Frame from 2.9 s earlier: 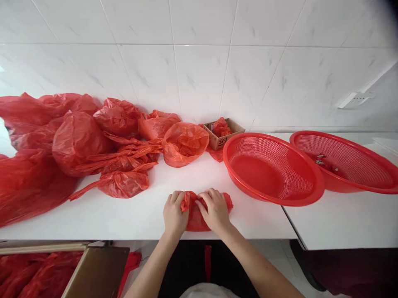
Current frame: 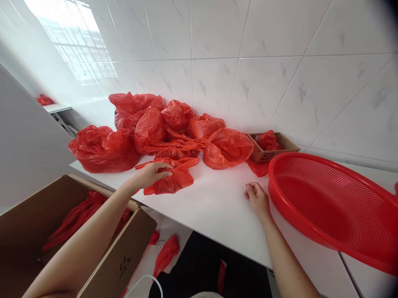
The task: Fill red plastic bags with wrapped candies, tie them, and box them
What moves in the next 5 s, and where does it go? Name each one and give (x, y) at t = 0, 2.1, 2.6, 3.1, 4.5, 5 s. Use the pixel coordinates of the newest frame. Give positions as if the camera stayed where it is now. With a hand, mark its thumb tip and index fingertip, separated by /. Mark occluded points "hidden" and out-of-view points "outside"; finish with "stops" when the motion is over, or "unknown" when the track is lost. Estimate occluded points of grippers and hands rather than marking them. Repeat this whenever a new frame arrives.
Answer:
small red candy bag: (172, 176) (119, 224) (115, 220) (109, 216) hidden hidden
small red candy bag: (170, 170) (170, 170) (170, 170) (170, 170) (126, 234) (123, 224)
left hand: (172, 173)/(174, 171) (121, 219)/(120, 216) unknown
right hand: (247, 185)/(247, 188) (138, 225)/(136, 217) stops

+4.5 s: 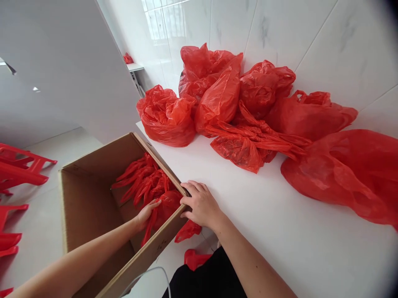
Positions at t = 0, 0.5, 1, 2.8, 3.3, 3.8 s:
small red candy bag: (167, 208) (167, 202) (167, 194) hidden hidden hidden
small red candy bag: (237, 152) (237, 152) (237, 152) hidden hidden (162, 199)

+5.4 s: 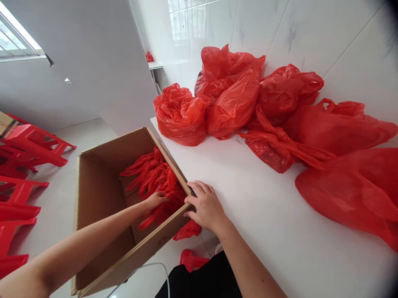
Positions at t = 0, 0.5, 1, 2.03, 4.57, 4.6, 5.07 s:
small red candy bag: (271, 151) (271, 151) (271, 151) (195, 165) (170, 198) (170, 198) hidden

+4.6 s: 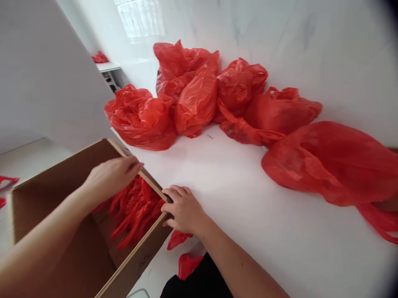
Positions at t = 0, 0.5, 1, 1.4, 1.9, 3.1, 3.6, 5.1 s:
small red candy bag: (241, 131) (250, 130) (150, 192) (133, 222) (151, 215) (128, 242) hidden hidden
red bag holding spare bags: (326, 163) (326, 163) (326, 163) (326, 163) (326, 163) (326, 163) (326, 163) (314, 215)
left hand: (151, 167)/(147, 170) (242, 129)/(250, 121) (141, 166)/(149, 166) (138, 208)/(144, 207) (164, 210)/(164, 207) (236, 272)/(251, 262) (307, 284)/(303, 266) (294, 247)/(314, 236)
right hand: (164, 224)/(164, 212) (163, 224)/(164, 210) (165, 223)/(166, 213) (167, 222)/(165, 214) (167, 220)/(164, 214) (180, 294)/(182, 243) outside (381, 266)/(359, 245)

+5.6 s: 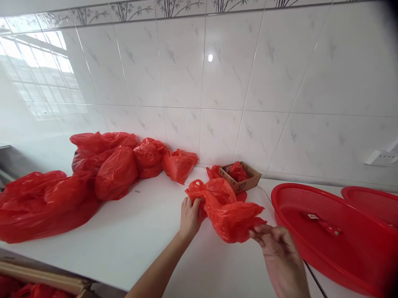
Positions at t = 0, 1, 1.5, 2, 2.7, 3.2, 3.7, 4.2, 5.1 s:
empty red plastic bag: (236, 221) (228, 242) (224, 250) (223, 249) (223, 249) (222, 246) (222, 245) (221, 246) (215, 252)
large puffy red plastic bag: (116, 173) (135, 182) (143, 187) (148, 194) (152, 202) (165, 213) (164, 219) (181, 139) (165, 183)

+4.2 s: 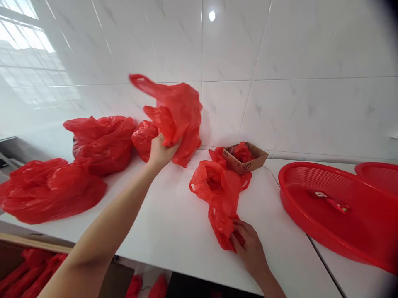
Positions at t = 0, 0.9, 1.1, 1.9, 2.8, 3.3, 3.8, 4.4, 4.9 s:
empty red plastic bag: (224, 223) (218, 228) (225, 222) (230, 239) (226, 234) (219, 230) (220, 236) (222, 241) (212, 232)
large puffy red plastic bag: (177, 118) (160, 166) (157, 176) (138, 180) stops
right hand: (233, 232)/(229, 229) (234, 233)/(230, 230) (240, 230)/(238, 221) (267, 229)/(269, 225) (255, 243)/(251, 238) (239, 239)/(231, 232) (218, 261)/(212, 252) (265, 269)/(245, 242) (317, 263)/(299, 229)

